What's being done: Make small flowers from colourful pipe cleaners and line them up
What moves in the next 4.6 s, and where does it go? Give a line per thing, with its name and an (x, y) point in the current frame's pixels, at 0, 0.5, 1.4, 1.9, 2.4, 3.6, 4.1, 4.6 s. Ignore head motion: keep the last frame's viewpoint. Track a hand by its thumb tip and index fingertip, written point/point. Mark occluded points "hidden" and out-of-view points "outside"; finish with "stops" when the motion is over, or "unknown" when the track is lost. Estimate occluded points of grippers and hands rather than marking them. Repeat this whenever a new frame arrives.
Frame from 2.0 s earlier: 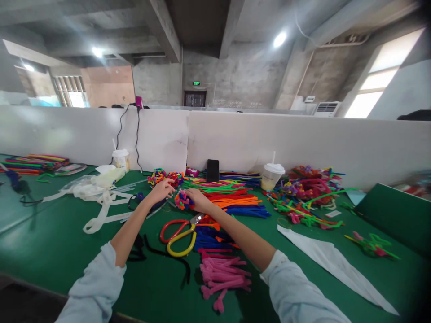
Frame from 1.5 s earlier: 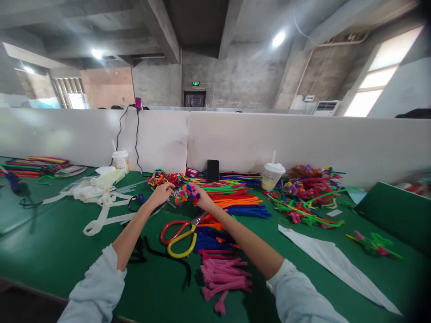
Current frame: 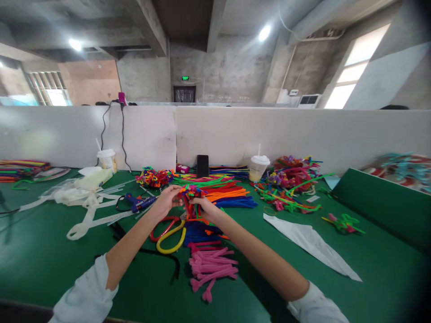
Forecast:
left hand: (182, 189)/(182, 189) (184, 193)/(184, 187) (168, 197)/(175, 192) (166, 202)/(173, 192) (170, 201)/(179, 193) (174, 207)/(184, 201) (176, 206)/(184, 203) (174, 207)/(183, 205)
right hand: (189, 202)/(187, 199) (190, 199)/(187, 196) (191, 196)/(188, 192) (189, 187)/(189, 180) (200, 171)/(210, 168) unknown

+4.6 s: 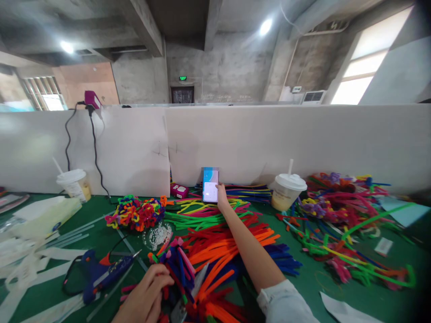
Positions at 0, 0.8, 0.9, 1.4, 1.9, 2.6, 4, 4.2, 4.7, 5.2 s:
smartphone: (210, 185) (210, 185) (210, 184) (209, 185) (209, 186) (204, 177) (206, 184) stops
left hand: (156, 292)/(173, 284) (158, 292)/(174, 286) (158, 292)/(175, 285) (157, 292)/(175, 286) (159, 291)/(173, 288) (157, 294)/(174, 290) (159, 296)/(173, 287) (156, 298)/(168, 287) (149, 277)/(162, 266) (150, 274)/(154, 267)
right hand: (214, 185)/(214, 181) (214, 193)/(215, 183) (214, 193)/(215, 183) (214, 189)/(215, 182) (216, 181)/(215, 182) (211, 174)/(211, 173) (229, 174)/(229, 172) (230, 173)/(227, 173) (207, 316)/(194, 316) outside

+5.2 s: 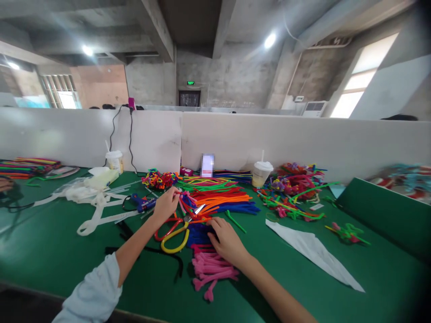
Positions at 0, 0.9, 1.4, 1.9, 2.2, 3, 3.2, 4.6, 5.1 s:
small bunch of blue, red and pink pipe cleaner flowers: hidden hidden hidden hidden hidden hidden hidden (209, 230) (216, 220)
orange pipe cleaner flower: (222, 230) (211, 222) (209, 221) (210, 221) (212, 225) (226, 210) (223, 217) hidden hidden
left hand: (178, 195)/(179, 194) (186, 204)/(185, 203) (202, 222)/(201, 222) (206, 221)/(207, 222) (209, 224)/(209, 227) (202, 227)/(204, 225) (200, 228)/(200, 226) (210, 225)/(206, 234) (205, 235)/(205, 237)
right hand: (212, 233)/(206, 228) (218, 226)/(216, 226) (212, 223)/(211, 225) (211, 222)/(211, 226) (212, 225)/(211, 230) (229, 218)/(225, 219) (233, 222)/(226, 221) (213, 227)/(214, 233) (216, 224)/(214, 230)

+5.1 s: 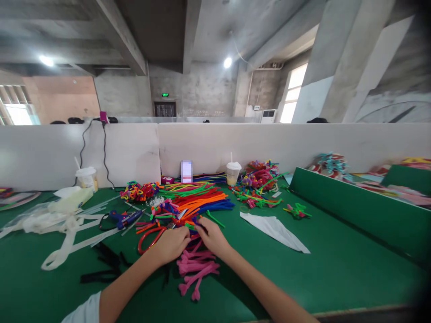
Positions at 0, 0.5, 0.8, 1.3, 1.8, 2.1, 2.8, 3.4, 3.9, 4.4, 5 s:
small bunch of blue, red and pink pipe cleaner flowers: (197, 222) (190, 226) (191, 223) (188, 209) (189, 217) (189, 219) (198, 209) (189, 221) (188, 225) (193, 222) (194, 221)
left hand: (189, 238)/(189, 240) (186, 229)/(190, 227) (186, 226)/(186, 230) (184, 209)/(184, 214) (187, 215)/(184, 221) (188, 218)/(185, 225) (192, 239)/(187, 242) (185, 218)/(185, 220) (184, 220)/(187, 222) (183, 221)/(186, 224) (183, 251)/(186, 253)
right hand: (197, 225)/(196, 230) (194, 229)/(191, 234) (196, 228)/(194, 233) (189, 211)/(190, 219) (189, 219)/(190, 227) (187, 222)/(189, 231) (195, 210)/(196, 217) (187, 219)/(186, 228) (187, 222)/(186, 231) (193, 213)/(193, 222) (191, 214)/(191, 222)

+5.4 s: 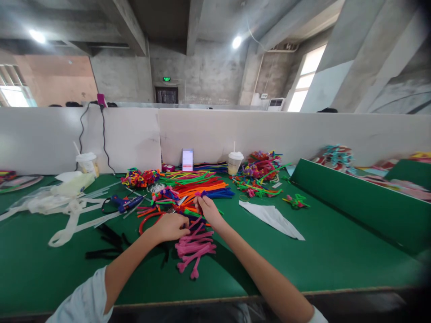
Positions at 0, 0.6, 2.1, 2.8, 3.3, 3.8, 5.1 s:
small bunch of blue, red and pink pipe cleaner flowers: (199, 201) (188, 206) (189, 206) (189, 206) (199, 204) hidden (196, 210)
green pipe cleaner flower: (215, 207) (215, 207) (215, 207) (215, 207) (215, 207) (218, 207) (196, 212)
left hand: (189, 229)/(186, 231) (186, 212)/(185, 214) (185, 206)/(185, 207) (188, 206)/(188, 208) (186, 197)/(188, 204) (209, 203)/(214, 202) (191, 206)/(194, 207)
right hand: (197, 196)/(196, 203) (192, 210)/(186, 212) (188, 209)/(182, 212) (188, 211)/(183, 214) (197, 204)/(195, 213) unknown

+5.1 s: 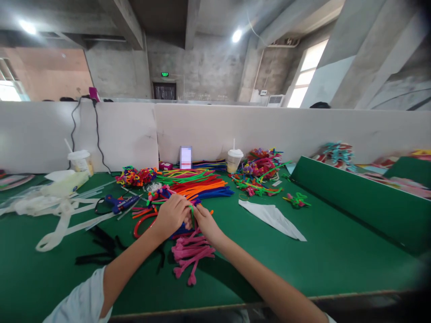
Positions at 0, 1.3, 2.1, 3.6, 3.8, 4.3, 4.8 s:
small bunch of blue, red and pink pipe cleaner flowers: (193, 212) (193, 220) (194, 217) (195, 219) (196, 217) (193, 217) (194, 222)
green pipe cleaner flower: (193, 215) (193, 226) (193, 220) (198, 216) (199, 214) (199, 217) (198, 221)
left hand: (188, 207)/(191, 208) (189, 214)/(189, 216) (192, 206)/(198, 200) (195, 222)/(205, 209) (195, 221)/(203, 208) (190, 205)/(195, 205) (195, 214)/(193, 216)
right hand: (190, 205)/(189, 216) (189, 215)/(191, 229) (187, 220)/(186, 225) (193, 221)/(199, 223) (193, 221)/(199, 222) (191, 222)/(200, 226) (192, 225)/(196, 232)

